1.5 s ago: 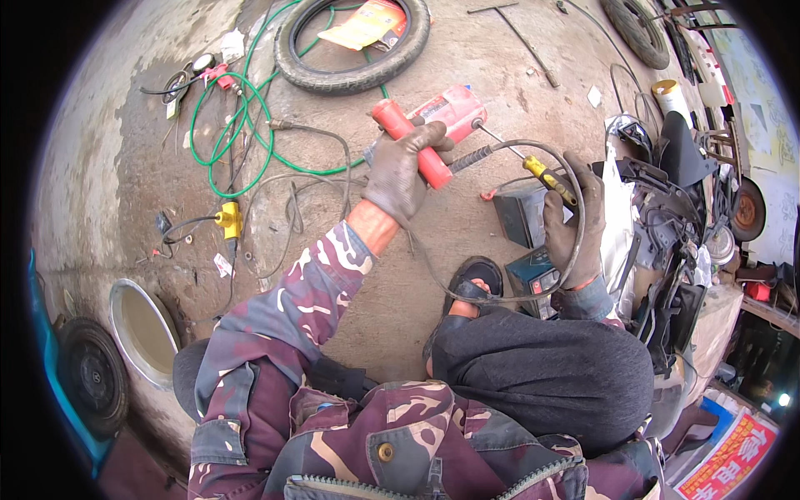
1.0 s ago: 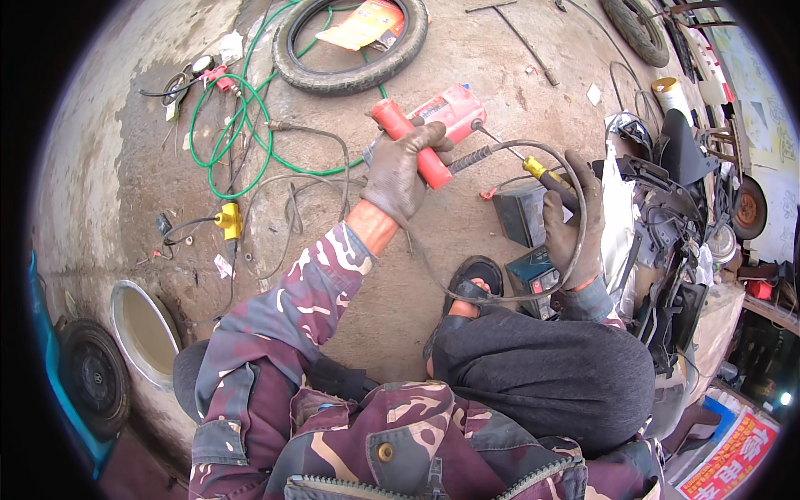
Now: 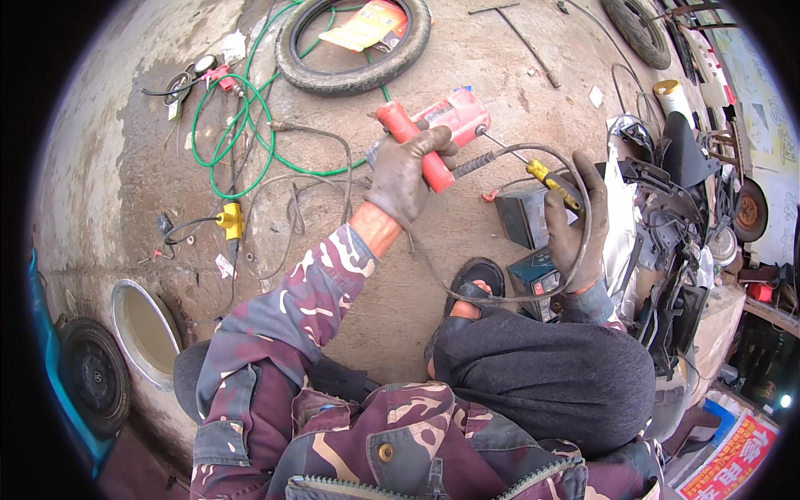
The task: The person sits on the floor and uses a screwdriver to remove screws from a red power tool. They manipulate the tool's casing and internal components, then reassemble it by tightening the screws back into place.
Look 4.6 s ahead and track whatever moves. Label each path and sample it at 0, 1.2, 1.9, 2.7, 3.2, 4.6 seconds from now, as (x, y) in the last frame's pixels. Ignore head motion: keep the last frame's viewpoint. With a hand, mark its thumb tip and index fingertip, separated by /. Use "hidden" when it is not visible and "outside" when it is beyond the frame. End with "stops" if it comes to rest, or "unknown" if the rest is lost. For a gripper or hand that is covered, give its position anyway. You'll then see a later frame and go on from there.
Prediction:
screwdriver with thick black and yellow handle: (539, 171) (544, 173) (536, 180) (500, 151) (508, 152) (517, 216)
small carbon brush: hidden hidden hidden hidden (482, 131) (529, 139)
left hand: (441, 130)/(441, 131) (434, 128)/(437, 127) (426, 120)/(432, 122) (434, 128)/(437, 130) (434, 126)/(436, 126) (414, 134)/(420, 134)
right hand: (556, 193)/(575, 159) (564, 192)/(573, 176) (563, 184)/(561, 177) (475, 141)/(484, 131) (481, 148)/(492, 143) (540, 167)/(538, 146)

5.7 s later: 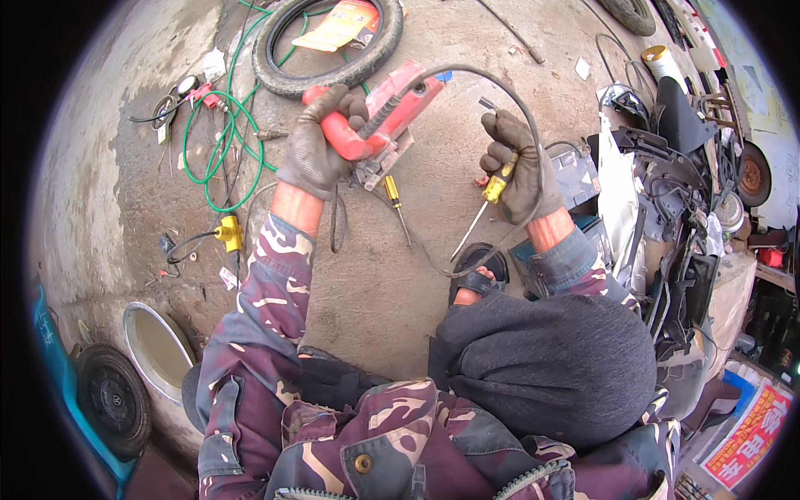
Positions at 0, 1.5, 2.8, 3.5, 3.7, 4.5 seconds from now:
red corded power tool: (379, 119) (358, 118) stops
screwdriver with thick black and yellow handle: (494, 190) (444, 94) (436, 98) stops
small carbon brush: (486, 104) (404, 85) stops
left hand: (335, 88)/(346, 97) (319, 87)/(320, 98) (327, 87)/(324, 101) (326, 91)/(337, 91) (325, 91)/(335, 93) (326, 88)/(328, 97)
right hand: (504, 122)/(495, 112) (410, 93)/(418, 91) (410, 99)/(423, 96) (405, 97)/(414, 86) stops

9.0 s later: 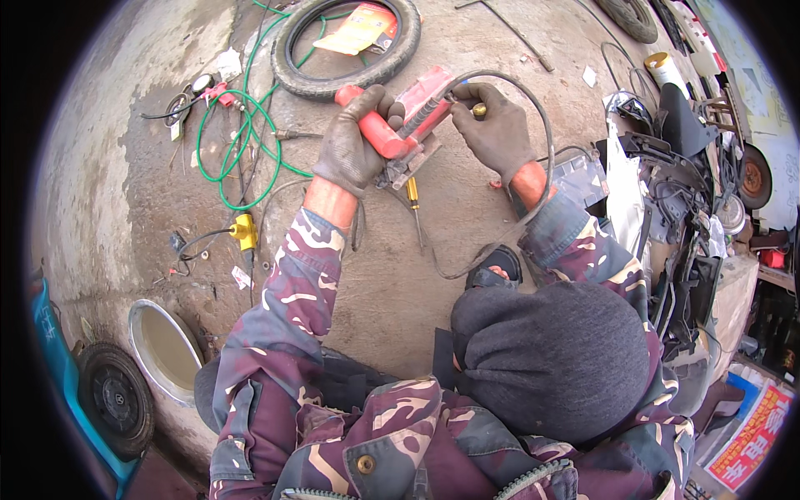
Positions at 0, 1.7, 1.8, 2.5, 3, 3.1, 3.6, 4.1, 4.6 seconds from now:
red corded power tool: (406, 122) (397, 117) (397, 116) (401, 116) (426, 117) (429, 117) (427, 117) (406, 118) (394, 98)
screwdriver with thick black and yellow handle: (480, 111) (473, 145) (475, 147) (479, 189) (435, 214) stops
left hand: (375, 90)/(381, 95) (362, 91)/(366, 106) (361, 90)/(364, 105) (368, 91)/(375, 98) (429, 95)/(432, 101) (437, 98)/(439, 103) (437, 92)/(440, 102) (386, 76)/(389, 84) (349, 61)/(355, 65)
right hand: (450, 105)/(458, 93) (436, 90)/(451, 99) (437, 90)/(451, 100) (446, 151)/(451, 149) (476, 199)/(474, 181) (481, 214)/(478, 197) (490, 240)/(485, 232) (405, 206)/(394, 188) (395, 195)/(385, 179)

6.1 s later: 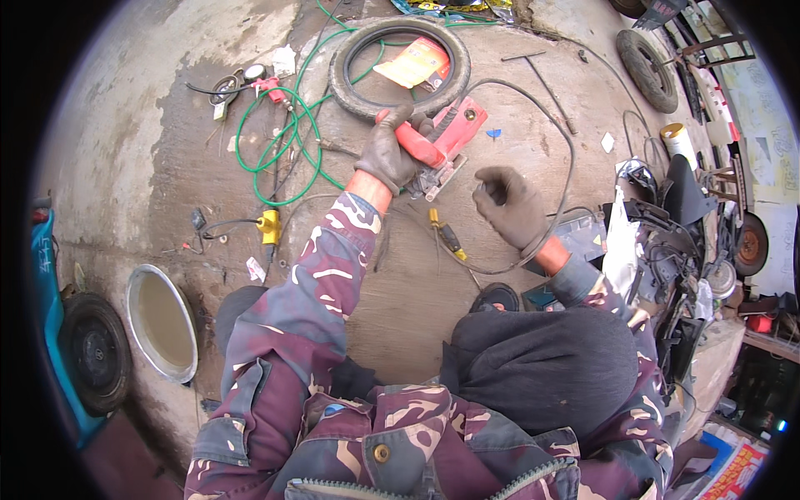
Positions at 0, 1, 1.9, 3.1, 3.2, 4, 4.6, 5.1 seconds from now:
left hand: (404, 106)/(407, 111) (417, 107)/(422, 108) (418, 111)/(423, 113) (424, 114)/(430, 118) (425, 115)/(431, 117) (420, 109)/(424, 112) stops
right hand: (477, 195)/(480, 181) (475, 125)/(483, 119) (474, 125)/(481, 119) (482, 131)/(488, 127) (479, 129)/(487, 125) (475, 122)/(482, 120) (475, 118)/(478, 112) (477, 126)/(481, 118)

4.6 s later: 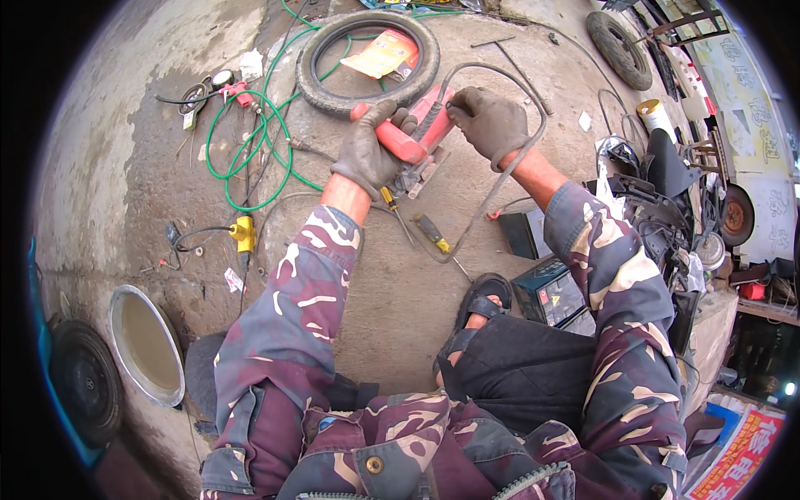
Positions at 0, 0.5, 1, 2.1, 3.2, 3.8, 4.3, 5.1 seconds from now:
left hand: (387, 103)/(391, 106) (393, 104)/(396, 106) (396, 104)/(403, 108) (403, 106)/(411, 107) (399, 107)/(408, 109) (408, 112)/(411, 116) (394, 105)/(400, 109) (383, 102)/(383, 104)
right hand: (453, 110)/(456, 102) (456, 118)/(459, 109) (457, 116)/(461, 110) (467, 116)/(474, 111) (467, 119)/(477, 117) (478, 127)/(483, 127) (459, 116)/(469, 117) (429, 241)/(444, 226)

